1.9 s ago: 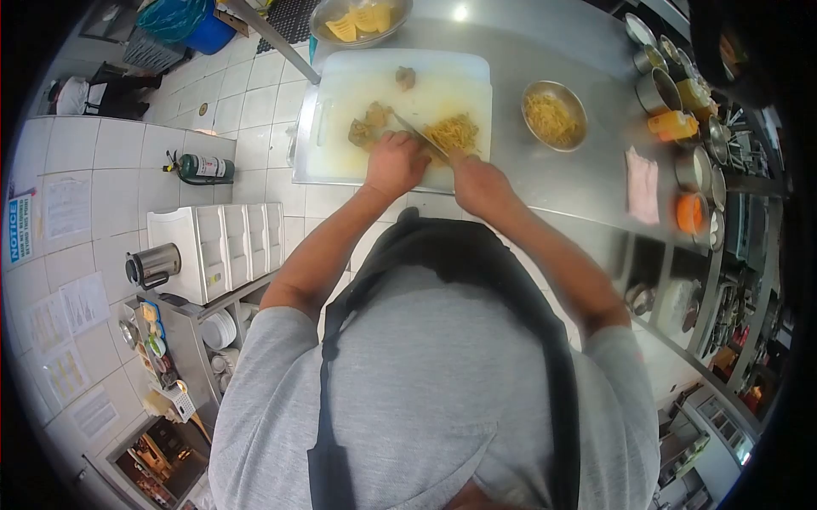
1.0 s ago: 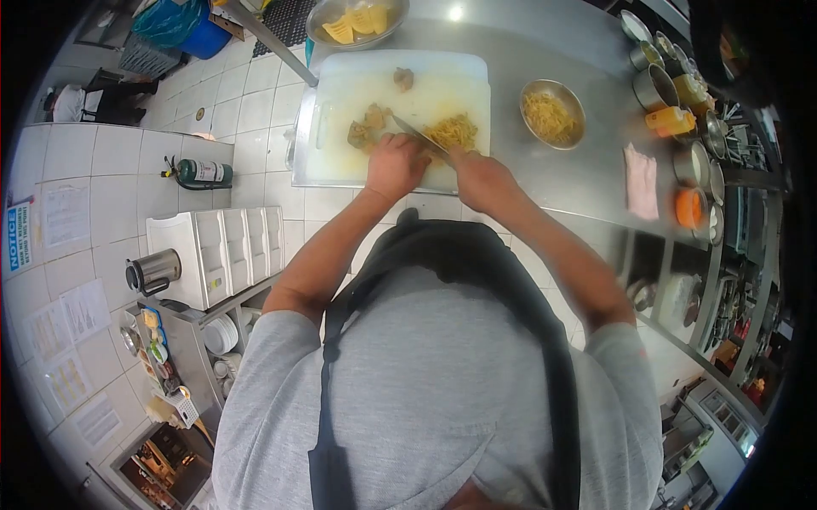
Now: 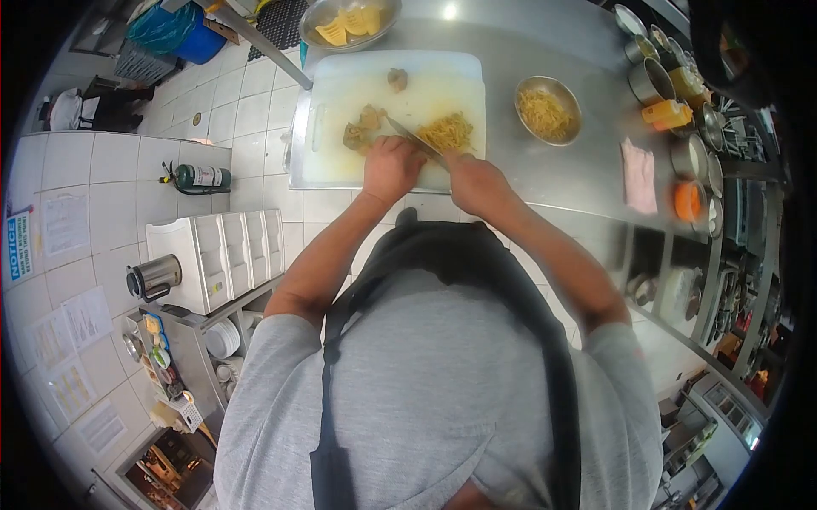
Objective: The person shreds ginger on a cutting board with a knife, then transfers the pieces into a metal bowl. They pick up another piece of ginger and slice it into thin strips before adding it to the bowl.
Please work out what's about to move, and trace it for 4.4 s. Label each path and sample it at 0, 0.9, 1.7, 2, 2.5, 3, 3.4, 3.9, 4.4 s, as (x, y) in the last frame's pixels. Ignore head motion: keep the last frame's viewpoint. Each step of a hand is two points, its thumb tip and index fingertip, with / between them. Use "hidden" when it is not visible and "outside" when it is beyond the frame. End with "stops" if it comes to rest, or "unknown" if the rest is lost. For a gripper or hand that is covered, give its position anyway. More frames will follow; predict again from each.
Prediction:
large chef's knife: (419, 143) (418, 142) (417, 141) (436, 137) (466, 165) (509, 172) (493, 165) (497, 158) (490, 143)
left hand: (420, 160)/(416, 150) (410, 154)/(411, 151) (408, 153)/(410, 150) (398, 144)/(403, 135) (422, 176)/(445, 142) (439, 146)/(461, 128) (427, 114)/(448, 107) (426, 129)/(443, 119) (421, 132)/(427, 119)
right hand: (461, 174)/(456, 164) (458, 174)/(454, 165) (456, 172)/(452, 159) (475, 176)/(467, 158) (501, 188)/(496, 175) (528, 226)/(537, 219) (506, 210)/(509, 196) (509, 196)/(507, 183) (500, 177)/(500, 164)

